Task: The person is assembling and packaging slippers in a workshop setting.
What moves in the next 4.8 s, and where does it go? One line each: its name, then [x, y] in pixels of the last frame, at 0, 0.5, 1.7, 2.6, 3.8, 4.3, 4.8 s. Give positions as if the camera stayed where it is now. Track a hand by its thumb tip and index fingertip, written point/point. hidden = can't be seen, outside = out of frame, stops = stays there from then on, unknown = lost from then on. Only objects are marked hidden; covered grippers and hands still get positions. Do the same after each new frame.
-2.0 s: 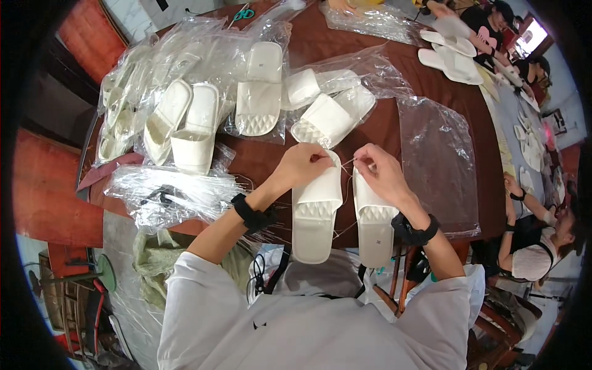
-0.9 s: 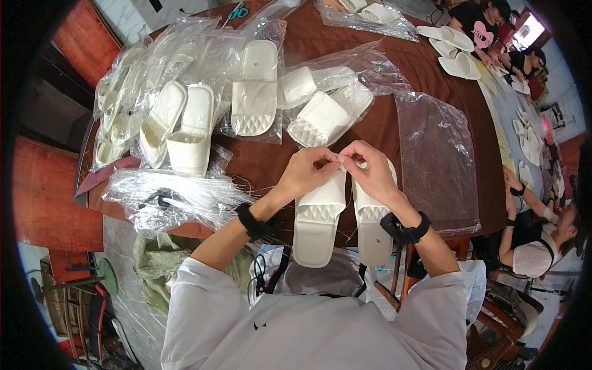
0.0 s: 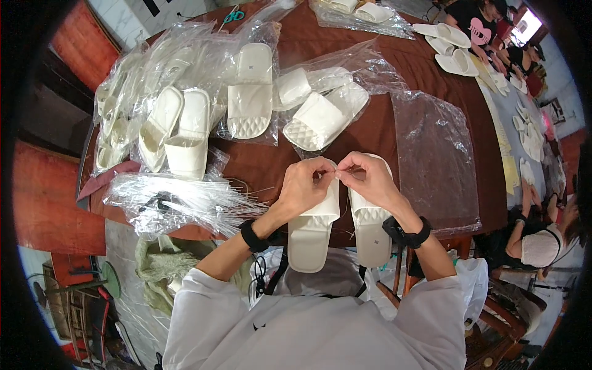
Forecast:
white slipper: [313, 216] [313, 216] [320, 220] [485, 177] [485, 180] [485, 180] hidden
white slipper: [371, 214] [371, 214] [369, 204] [504, 175] [502, 192] hidden hidden
white slipper: [325, 117] [325, 117] [325, 117] [325, 117] [351, 175] [321, 163] [267, 148]
white slipper: [310, 86] [310, 86] [310, 86] [310, 86] [328, 136] [329, 103] [328, 119]
clear plastic bag: [341, 91] [341, 91] [341, 91] [341, 91] [366, 152] [333, 146] [283, 107]
left hand: [334, 174]/[331, 171] [332, 175]/[331, 173] [313, 209]/[297, 171] [327, 219]/[328, 197] [310, 186]/[316, 193] [295, 105]/[301, 106] [263, 21]/[297, 7]
right hand: [340, 174]/[343, 171] [343, 172]/[346, 171] [339, 221]/[353, 207] [500, 174]/[500, 186] [372, 188]/[365, 184] [341, 233]/[332, 227] [353, 224]/[347, 220]

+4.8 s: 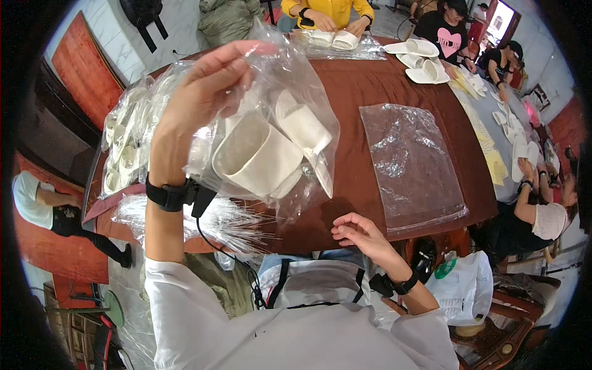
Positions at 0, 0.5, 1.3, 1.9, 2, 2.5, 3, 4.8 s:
white slipper: [258, 159] [248, 133] [288, 127] stops
white slipper: [306, 135] [292, 159] [313, 174] stops
clear plastic bag: [270, 129] [218, 111] [314, 181] [333, 206] [338, 206] [356, 202] [370, 204] [426, 157]
left hand: [248, 63]/[270, 51] [162, 37]/[184, 9] [266, 116]/[284, 90] [301, 164]/[327, 144] [315, 168]/[344, 150] [331, 172]/[321, 171] [328, 166]/[315, 160] [375, 114]/[372, 117]
right hand: [341, 226]/[335, 224] [315, 202]/[321, 172] [407, 205]/[399, 197] [424, 197]/[421, 191] [411, 183]/[405, 178] [406, 150]/[403, 154] [426, 177]/[422, 181] [413, 239]/[420, 229]

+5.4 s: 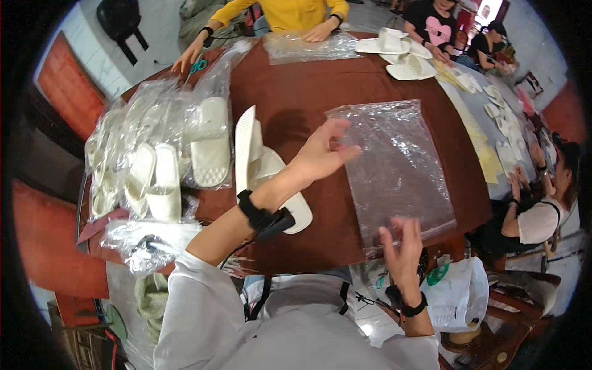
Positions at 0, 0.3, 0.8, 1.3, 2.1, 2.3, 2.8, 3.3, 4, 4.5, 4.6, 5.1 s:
white slipper: [248, 150] [246, 148] [246, 151] [247, 187] [278, 213] stops
white slipper: [282, 190] [282, 190] [282, 190] [296, 199] [330, 210] stops
thin plastic loop tie: hidden hidden hidden hidden [305, 222] [305, 222] [320, 225] [323, 236] [333, 237] [327, 237] stops
left hand: [353, 150]/[342, 123] [267, 184]/[247, 141] [253, 200]/[231, 168] [257, 226]/[252, 204] [274, 271]/[267, 240] [284, 258]/[285, 236] [314, 231]/[314, 227] [314, 240]/[313, 236] [324, 241]/[326, 237] [321, 241]/[322, 239] [320, 240]/[322, 237] [316, 242]/[320, 239]
right hand: [379, 234]/[394, 221] [357, 230]/[376, 200] [321, 226]/[341, 193] [309, 244]/[320, 213] [339, 235]/[347, 223] [337, 230]/[341, 222] [330, 230]/[335, 225] [333, 239]/[340, 236] [338, 242]/[342, 237] [330, 241]/[335, 236] stops

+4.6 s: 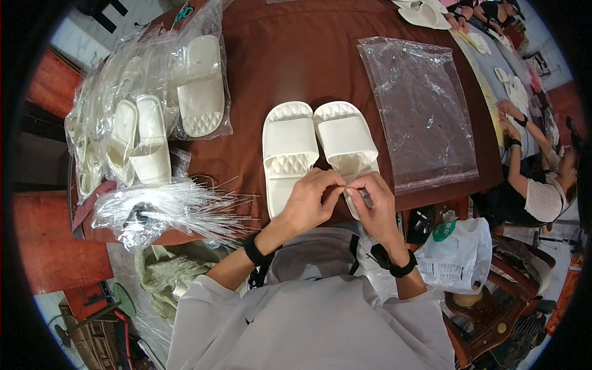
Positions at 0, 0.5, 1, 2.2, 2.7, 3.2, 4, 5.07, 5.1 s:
white slipper: [290, 157] [290, 157] [290, 157] [344, 172] [468, 125] [466, 120] [468, 127] stops
white slipper: [348, 152] [348, 152] [348, 152] [395, 136] [489, 120] [486, 136] stops
white slipper: [122, 141] [122, 141] [122, 141] [122, 141] [122, 141] [122, 141] [122, 141] [276, 95] [284, 94]
white slipper: [151, 141] [151, 141] [151, 141] [151, 141] [151, 141] [151, 141] [151, 141] [321, 111] [328, 112]
clear plastic bag: [141, 128] [141, 128] [141, 128] [141, 128] [141, 128] [141, 128] [154, 125] [290, 84] [298, 84]
pile of bagged white slippers: [126, 80] [126, 80] [126, 80] [126, 80] [126, 80] [126, 80] [149, 72] [221, 51] [226, 50]
left hand: [337, 190]/[340, 187] [332, 193]/[337, 190] [338, 192]/[342, 186] [299, 194]/[282, 148] [285, 203]/[279, 170] [150, 197]/[131, 176] [125, 118]/[105, 98] [205, 62]/[204, 42] [212, 62]/[211, 42]
right hand: [350, 191]/[355, 186] [350, 192]/[353, 189] [353, 190]/[357, 186] [379, 163]/[384, 162] [485, 122]/[487, 126] [458, 133]/[465, 120] [174, 91]/[214, 75] [342, 46]/[339, 45] [349, 47]/[345, 46]

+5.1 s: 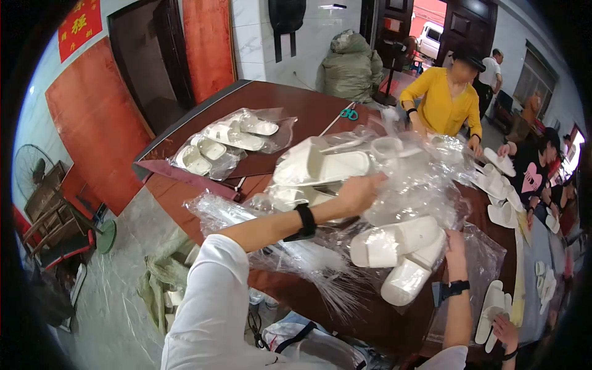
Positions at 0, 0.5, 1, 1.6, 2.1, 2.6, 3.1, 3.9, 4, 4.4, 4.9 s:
white slipper: [394, 241] [400, 255] [400, 255] [400, 255] [401, 253] [390, 266] [391, 244] [375, 221] [378, 228] [361, 269] [361, 269]
white slipper: [413, 269] [414, 286] [414, 286] [414, 286] [414, 283] [391, 308] [369, 294] [347, 261] [347, 270] [339, 290] [339, 290]
clear plastic bag: [407, 240] [411, 259] [411, 259] [411, 259] [422, 263] [418, 287] [406, 284] [353, 191] [332, 154] [290, 181] [416, 311]
left hand: [373, 191]/[382, 176] [314, 276]/[338, 242] [282, 272]/[300, 256] [290, 291]/[309, 264] [368, 262]/[363, 226] [362, 278]/[359, 263] [363, 252]/[380, 225] [362, 100]/[377, 99] [323, 44]/[340, 36] [287, 142]/[306, 118] [380, 249]/[383, 245]
right hand: [445, 227]/[443, 224] [432, 260]/[450, 246] [323, 299]/[326, 278] [375, 305]/[376, 301] [403, 305]/[431, 293] [375, 323]/[381, 313] [368, 330]/[369, 325] [380, 307]/[384, 300] [373, 301]/[380, 294] [386, 303]/[391, 294] [445, 330]/[445, 323]

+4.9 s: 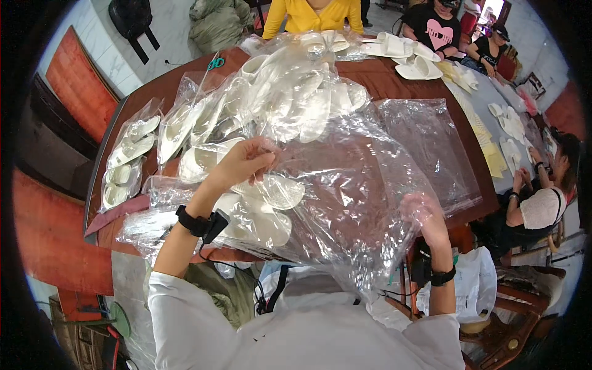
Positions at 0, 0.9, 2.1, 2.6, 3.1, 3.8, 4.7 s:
white slipper: [271, 190] [271, 190] [271, 190] [271, 190] [260, 188] [341, 169] [345, 213]
white slipper: [250, 223] [250, 223] [250, 223] [250, 223] [253, 219] [290, 226] [293, 222]
clear plastic bag: [347, 199] [364, 189] [423, 158] [425, 154] [414, 152] stops
left hand: [272, 159]/[277, 153] [330, 142]/[330, 141] [281, 260]/[291, 234] [261, 238]/[260, 213] [250, 229]/[217, 200] [276, 226]/[269, 190] [289, 222]/[288, 186]
right hand: [412, 203]/[408, 196] [436, 208]/[430, 211] [469, 173]/[473, 174] [397, 185]/[400, 167] [320, 204]/[311, 182] [375, 145]/[373, 146] [335, 168]/[339, 167]

